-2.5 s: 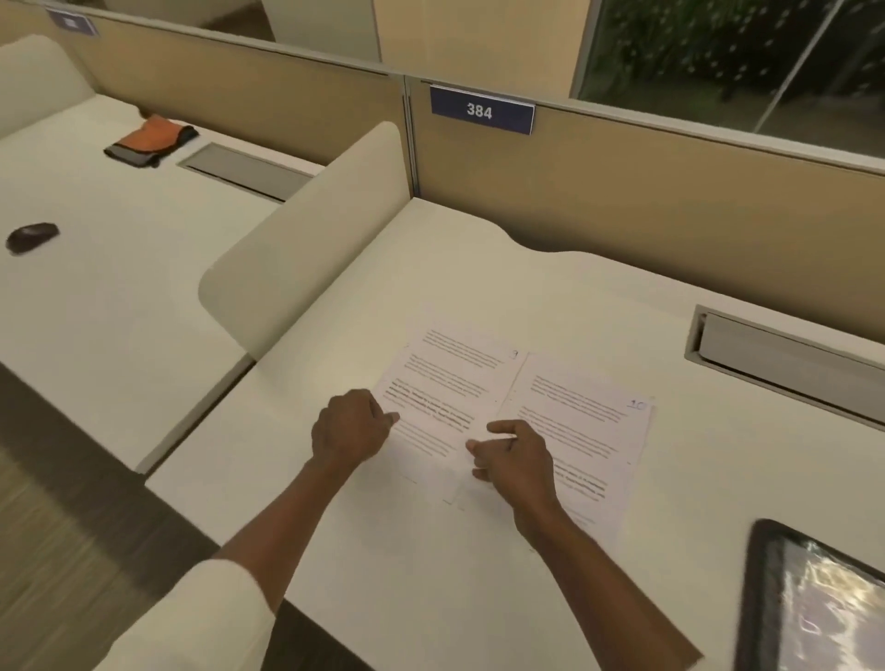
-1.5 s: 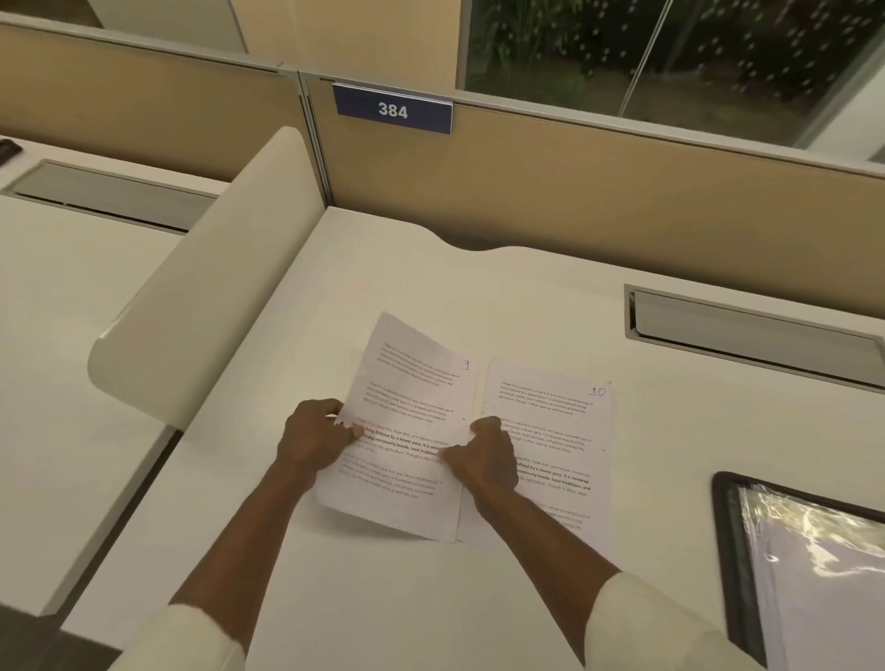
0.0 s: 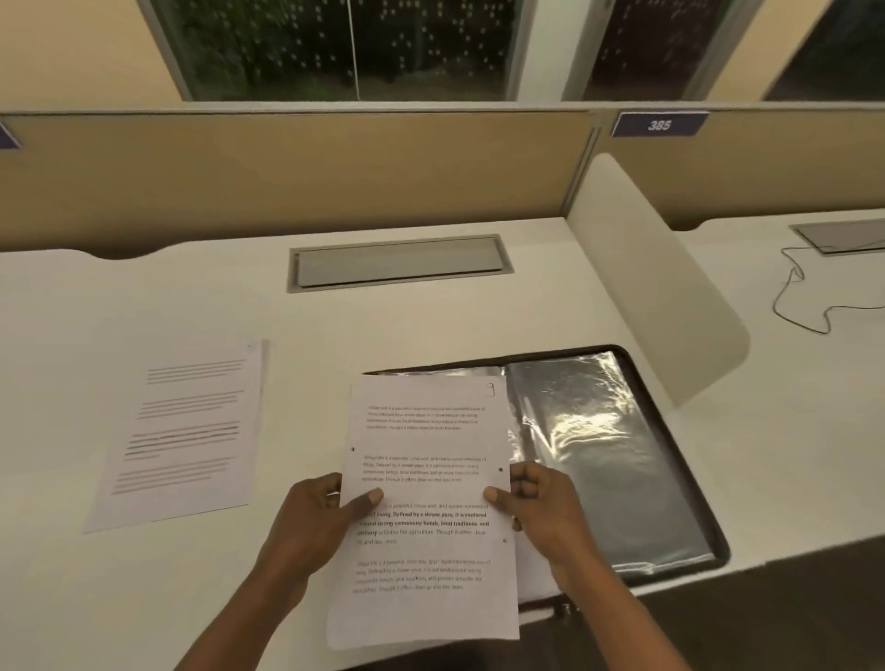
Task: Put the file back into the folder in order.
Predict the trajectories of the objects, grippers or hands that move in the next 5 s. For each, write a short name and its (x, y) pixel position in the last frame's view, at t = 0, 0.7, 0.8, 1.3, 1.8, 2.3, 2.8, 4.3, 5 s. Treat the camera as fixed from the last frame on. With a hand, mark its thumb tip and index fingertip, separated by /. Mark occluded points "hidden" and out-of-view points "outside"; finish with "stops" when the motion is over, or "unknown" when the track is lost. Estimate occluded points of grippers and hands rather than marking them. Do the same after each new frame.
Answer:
printed sheet numbered 9: (429, 501) (504, 444) (517, 439) (578, 401) (565, 316) (569, 279) (569, 270) (544, 293) (529, 309)
left hand: (384, 492)/(375, 486) (462, 428)/(464, 415) (474, 422)/(476, 409) (522, 402)/(514, 407) (615, 433)/(578, 422) (643, 380)/(581, 369) (619, 392)/(594, 390) (623, 378)/(620, 377) (627, 378)/(573, 368)
right hand: (486, 494)/(495, 484) (578, 399)/(588, 374) (582, 394)/(586, 369) (580, 353)/(572, 338) (579, 280)/(573, 266) (583, 245)/(577, 233) (585, 239)/(583, 229) (545, 245)/(525, 244) (518, 269)/(515, 267)

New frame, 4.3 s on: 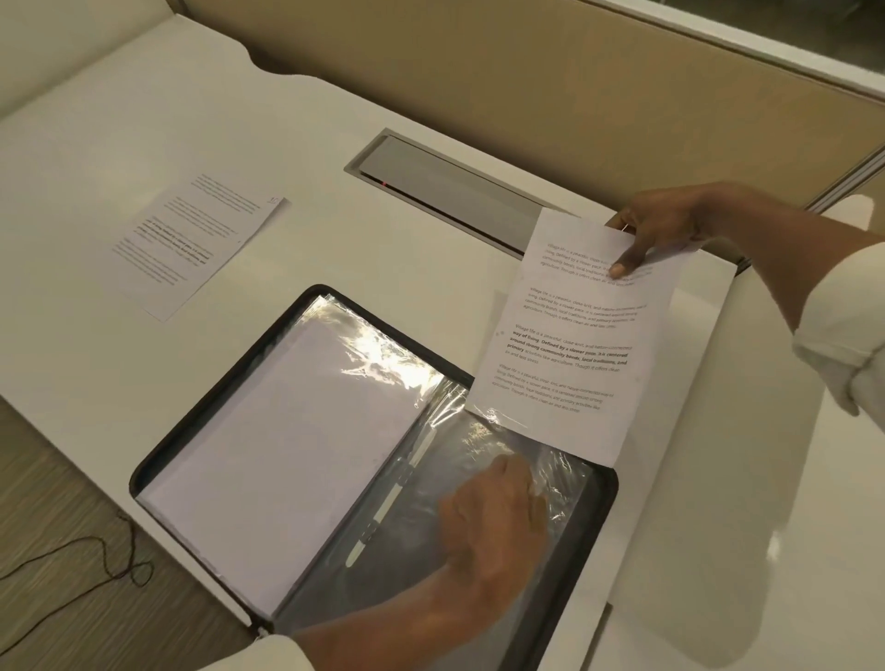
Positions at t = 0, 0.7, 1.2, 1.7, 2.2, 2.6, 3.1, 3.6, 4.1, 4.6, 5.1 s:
printed sheet numbered 9: (574, 339) (548, 345) (554, 343) (549, 341) (537, 339) (546, 347) (536, 365) (536, 357) (536, 357) (533, 352) (546, 343)
left hand: (550, 511)/(530, 506) (557, 516)/(519, 448) (557, 575)/(532, 463) (558, 569)/(531, 460) (553, 564)/(527, 456) (550, 549)/(523, 456) (555, 534)/(529, 453) (548, 467)/(544, 447) (566, 466)/(580, 461) (485, 330)/(466, 316) (488, 324)/(484, 312)
right hand: (621, 279)/(603, 263) (569, 289)/(579, 285) (587, 281)/(604, 281) (578, 324)/(585, 316) (563, 346)/(565, 334) (571, 359)/(576, 350) (574, 412)/(583, 394) (568, 413)/(582, 397) (566, 408)/(591, 411) (568, 407)/(580, 413) (576, 401)/(587, 404)

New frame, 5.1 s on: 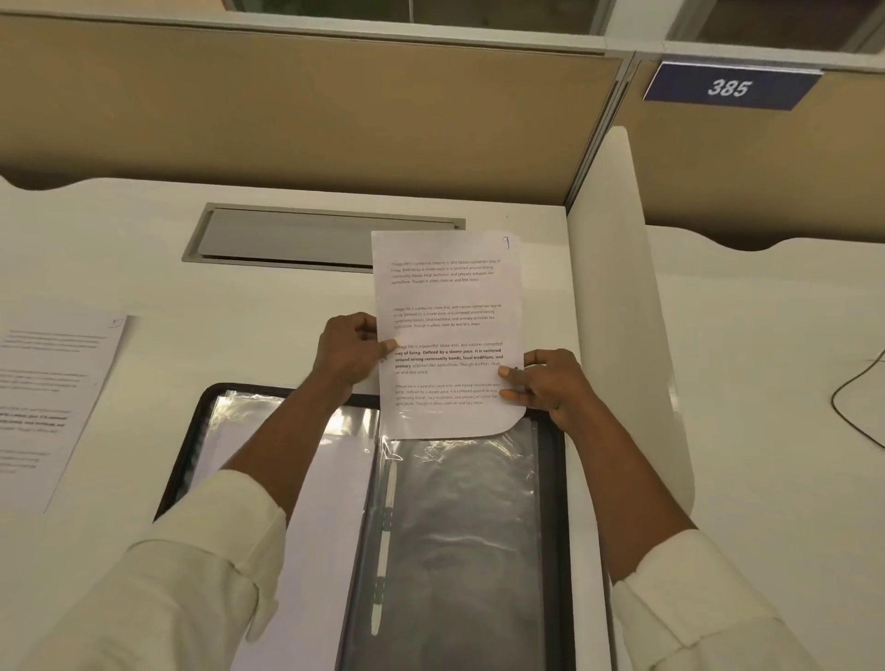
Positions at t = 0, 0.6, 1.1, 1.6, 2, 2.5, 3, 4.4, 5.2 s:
printed sheet numbered 9: (451, 339) (447, 336) (449, 344) (460, 411) (459, 441) (457, 485) (456, 515) (438, 564) (434, 590)
left hand: (395, 346)/(386, 337) (392, 344)/(385, 334) (396, 354)/(392, 341) (414, 355)/(392, 342) (405, 394)/(394, 378) (405, 397)/(393, 377) (399, 395)/(404, 387) (400, 501)/(367, 444) (413, 551)/(365, 478)
right hand: (498, 375)/(507, 372) (512, 420)/(521, 398) (499, 378)/(520, 387) (507, 390)/(519, 370) (510, 377)/(522, 358) (516, 380)/(526, 342) (529, 397)/(495, 389) (448, 462)/(453, 442) (447, 468)/(456, 453)

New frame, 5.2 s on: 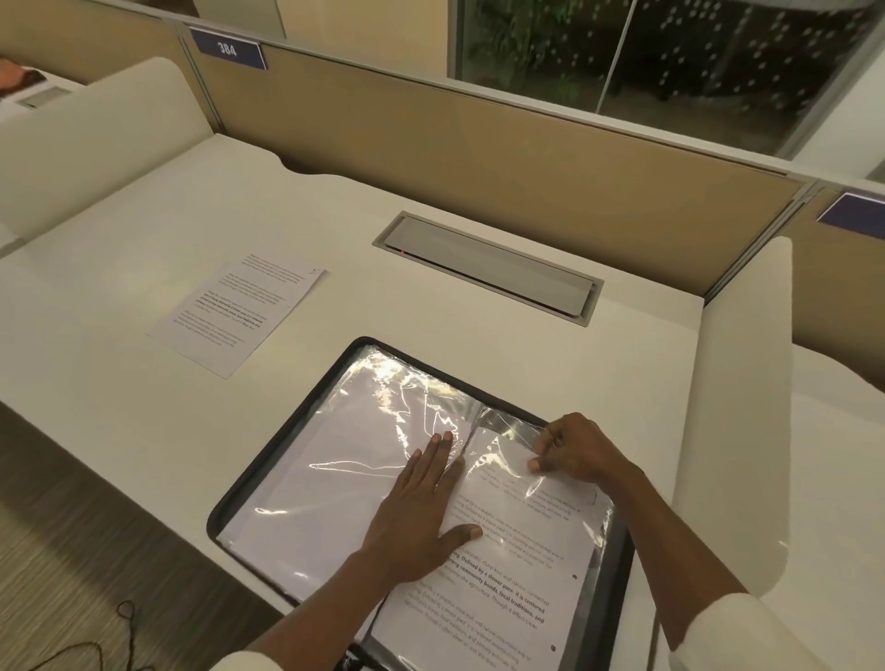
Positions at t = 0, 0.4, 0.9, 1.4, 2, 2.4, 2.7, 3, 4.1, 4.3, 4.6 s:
printed sheet numbered 9: (495, 556) (494, 563) (489, 554) (434, 535) (326, 474) (342, 473) (343, 448) stops
clear plastic sleeve: (498, 546) (498, 546) (499, 543) (457, 529) (342, 471) (347, 467) (346, 442) stops
left hand: (482, 521)/(461, 446) (483, 523)/(463, 446) (479, 522)/(460, 447) (448, 480)/(440, 488) (315, 425)/(303, 430) (311, 433)/(274, 446) (263, 439)/(228, 461) (231, 405)/(205, 424) (213, 285)/(191, 291) stops
right hand: (528, 472)/(541, 462) (537, 464)/(565, 458) (550, 511)/(605, 489) (431, 592)/(456, 531) (272, 553)/(337, 480) (325, 560)/(349, 507) (326, 512)/(336, 494) (282, 447)/(289, 433) (269, 299)/(293, 296) (272, 307)/(278, 303) (264, 307)/(277, 301)

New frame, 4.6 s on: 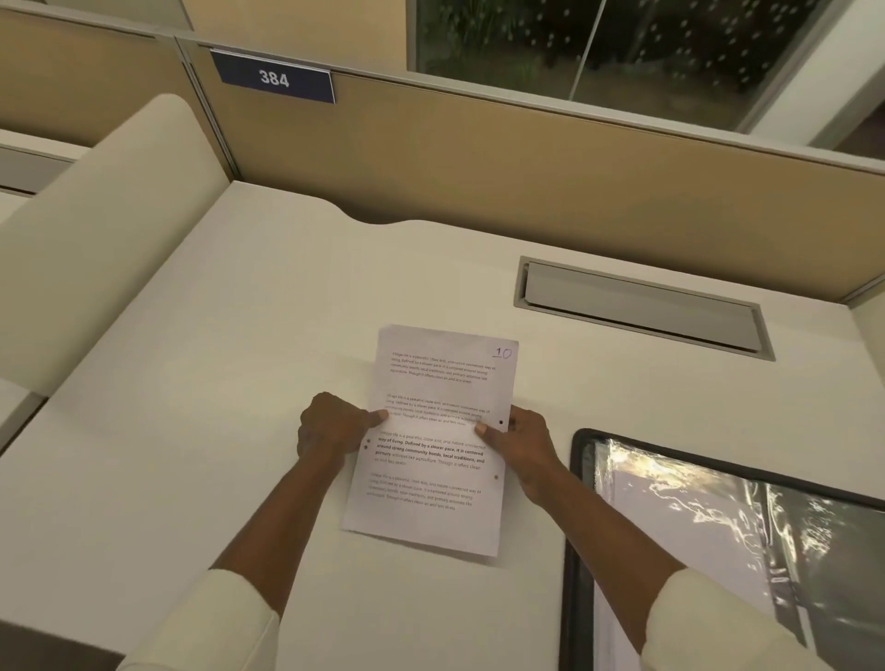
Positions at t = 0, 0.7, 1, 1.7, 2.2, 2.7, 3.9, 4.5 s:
printed sheet numbered 10: (436, 440) (584, 543) (678, 610) outside (833, 638) (812, 511) (847, 370) (875, 395)
left hand: (392, 415)/(357, 431) (538, 509)/(527, 505) (644, 575)/(626, 557) (788, 650)/(773, 630) (800, 586)/(792, 576) (771, 563)/(767, 588) outside/(874, 546) outside
right hand: (475, 428)/(476, 412) (649, 531)/(648, 518) (760, 607)/(753, 588) outside outside/(883, 531) (841, 452)/(846, 439) outside outside

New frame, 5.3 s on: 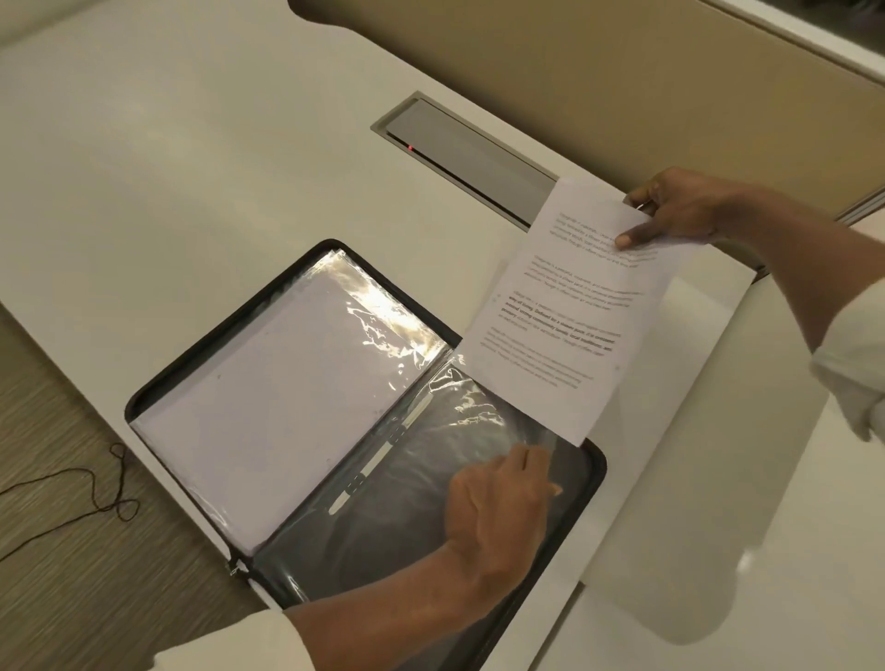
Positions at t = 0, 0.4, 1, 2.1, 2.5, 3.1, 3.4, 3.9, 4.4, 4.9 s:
printed sheet numbered 10: (574, 311) (558, 320) (559, 323) (529, 390) (514, 401) (508, 423) (492, 441) (478, 447) (465, 466) (450, 490)
left hand: (554, 507)/(530, 491) (539, 508)/(521, 493) (486, 311)/(464, 284) (486, 341)/(484, 320) (473, 356)/(472, 313) (432, 524)/(425, 423) (412, 581)/(395, 477) (388, 631)/(374, 509) (368, 582)/(361, 510) (326, 573)/(340, 514)
right hand: (615, 249)/(617, 236) (587, 253)/(604, 246) (614, 275)/(615, 262) (618, 348)/(611, 331) (578, 343)/(574, 332) (564, 365)/(564, 352) (554, 391)/(543, 371) (535, 393)/(523, 372) (481, 386)/(505, 358) (466, 380)/(486, 352)

